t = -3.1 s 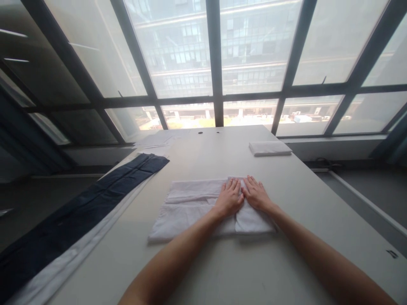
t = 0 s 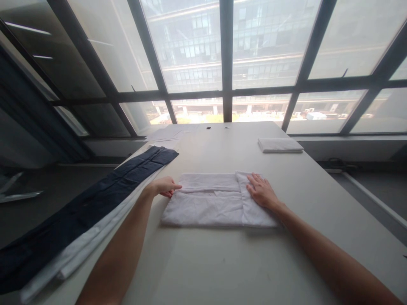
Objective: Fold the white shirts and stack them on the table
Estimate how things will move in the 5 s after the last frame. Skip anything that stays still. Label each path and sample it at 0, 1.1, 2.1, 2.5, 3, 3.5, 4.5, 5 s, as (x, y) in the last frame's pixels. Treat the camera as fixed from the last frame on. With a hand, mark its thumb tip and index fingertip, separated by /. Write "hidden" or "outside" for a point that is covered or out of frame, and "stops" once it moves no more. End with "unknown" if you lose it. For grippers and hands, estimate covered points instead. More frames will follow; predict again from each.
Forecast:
white shirt: (219, 200) (221, 200) (239, 200) (237, 198) (239, 197) (235, 196) (236, 197) (239, 202)
left hand: (186, 190)/(174, 191) (184, 190)/(181, 189) (244, 191)/(244, 183) (225, 185)/(223, 173) (237, 213)/(240, 193) (227, 221)/(237, 205) (231, 223)/(243, 210) (224, 181)/(226, 171)
right hand: (248, 186)/(248, 177) (248, 185)/(248, 177) (248, 186)/(247, 177) (247, 185)/(247, 177) (249, 183)/(249, 174) (224, 174)/(223, 165) (232, 170)/(229, 167) (244, 168)/(240, 167)

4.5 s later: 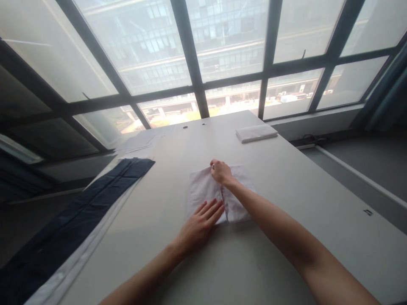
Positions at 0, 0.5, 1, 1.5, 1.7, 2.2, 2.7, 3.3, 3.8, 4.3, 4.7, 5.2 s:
left hand: (218, 223)/(227, 207) (204, 183)/(205, 172) (215, 184)/(214, 171) (216, 187)/(218, 175) (217, 187)/(218, 175) (197, 207)/(201, 198) (188, 233)/(188, 231) (188, 236)/(191, 236) (201, 183)/(201, 174) (209, 207)/(210, 193) (206, 180)/(210, 171) (214, 177)/(215, 170)
right hand: (213, 169)/(210, 166) (224, 165)/(220, 164) (221, 185)/(220, 174) (205, 213)/(204, 215) (200, 240)/(191, 232) (214, 196)/(206, 192) (217, 201)/(210, 193) (216, 201)/(210, 193) (217, 201)/(209, 194) (217, 199)/(208, 192) stops

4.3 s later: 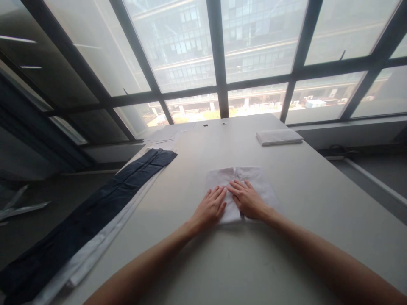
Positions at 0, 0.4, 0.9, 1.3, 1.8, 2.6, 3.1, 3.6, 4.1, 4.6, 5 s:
white shirt: (238, 195) (239, 196) (238, 194) (241, 193) (243, 194) (242, 192) (235, 191) (221, 195) (220, 196) (217, 198) (218, 194)
left hand: (226, 202)/(228, 189) (226, 176)/(230, 168) (232, 174)/(233, 169) (240, 191)/(236, 180) (237, 178)/(236, 170) (237, 181)/(238, 171) (239, 199)/(236, 184) (213, 165)/(218, 167) (213, 174)/(213, 169) (211, 176)/(212, 173) (206, 172)/(204, 165)
right hand: (234, 195)/(226, 188) (234, 195)/(226, 188) (233, 193)/(225, 189) (269, 167)/(264, 167) (275, 183)/(275, 187) (261, 182)/(258, 174) (247, 178)/(245, 168) (214, 183)/(214, 176) (223, 179)/(223, 169) (216, 188)/(216, 177) (206, 202)/(209, 187)

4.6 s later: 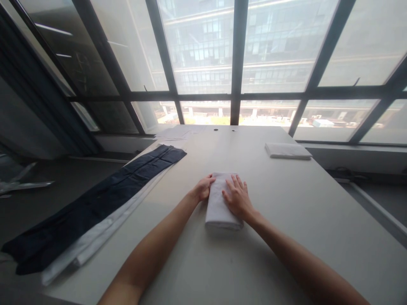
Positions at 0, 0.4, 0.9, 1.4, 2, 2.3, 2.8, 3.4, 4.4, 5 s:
white shirt: (223, 202) (224, 198) (233, 201) (245, 202) (247, 201) (244, 201) stops
left hand: (219, 179)/(220, 176) (214, 174)/(213, 167) (216, 179)/(217, 173) (218, 178)/(219, 178) (225, 179)/(223, 185) (223, 178)/(222, 180) (238, 193)/(240, 183) (234, 190)/(238, 182) (258, 228)/(271, 220) (263, 227)/(269, 212)
right hand: (223, 191)/(225, 180) (212, 204)/(216, 190) (235, 201)/(224, 189) (256, 178)/(253, 174) (271, 192)/(273, 197) (270, 192)/(271, 194) (247, 210)/(249, 192) (279, 191)/(275, 194) (277, 196)/(268, 192) (269, 199)/(267, 194)

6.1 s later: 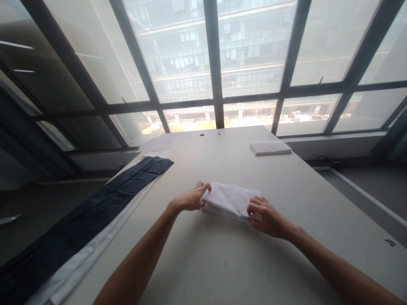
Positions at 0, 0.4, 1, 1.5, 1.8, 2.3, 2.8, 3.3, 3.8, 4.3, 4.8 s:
left hand: (202, 205)/(211, 194) (209, 203)/(211, 188) (214, 187)/(211, 180) (213, 188)/(208, 181) (213, 186)/(209, 182) (211, 185)/(209, 181) (231, 200)/(235, 190) (232, 205)/(233, 189) (229, 202)/(228, 186) (222, 194)/(217, 183) (212, 196)/(205, 201)
right hand: (254, 218)/(252, 218) (253, 219)/(251, 220) (252, 220)/(250, 221) (260, 210)/(257, 213) (259, 208)/(257, 212) (255, 215)/(253, 217) (251, 201)/(243, 192) (243, 210)/(242, 194) (230, 194)/(234, 184) (250, 194)/(261, 187) (264, 195)/(264, 196)

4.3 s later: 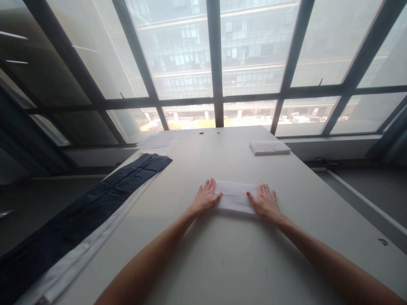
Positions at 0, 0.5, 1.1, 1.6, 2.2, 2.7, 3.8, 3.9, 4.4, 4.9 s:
white shirt: (236, 197) (233, 199) (231, 195) (238, 189) (240, 187) (260, 164) (269, 143) stops
left hand: (221, 193)/(216, 181) (211, 195)/(204, 200) (213, 189)/(214, 190) (214, 187)/(218, 186) (219, 189)/(221, 188) (237, 167)/(237, 166) (255, 142)/(251, 137) (260, 141)/(260, 134) (253, 142)/(249, 139) (230, 167)/(228, 161)
right hand: (249, 193)/(260, 186) (263, 194)/(262, 195) (252, 198)/(251, 192) (263, 189)/(255, 186) (264, 190)/(259, 182) (283, 167)/(280, 161) (286, 139)/(287, 134) (280, 138)/(280, 133) (288, 138)/(290, 140) (263, 152)/(261, 146)

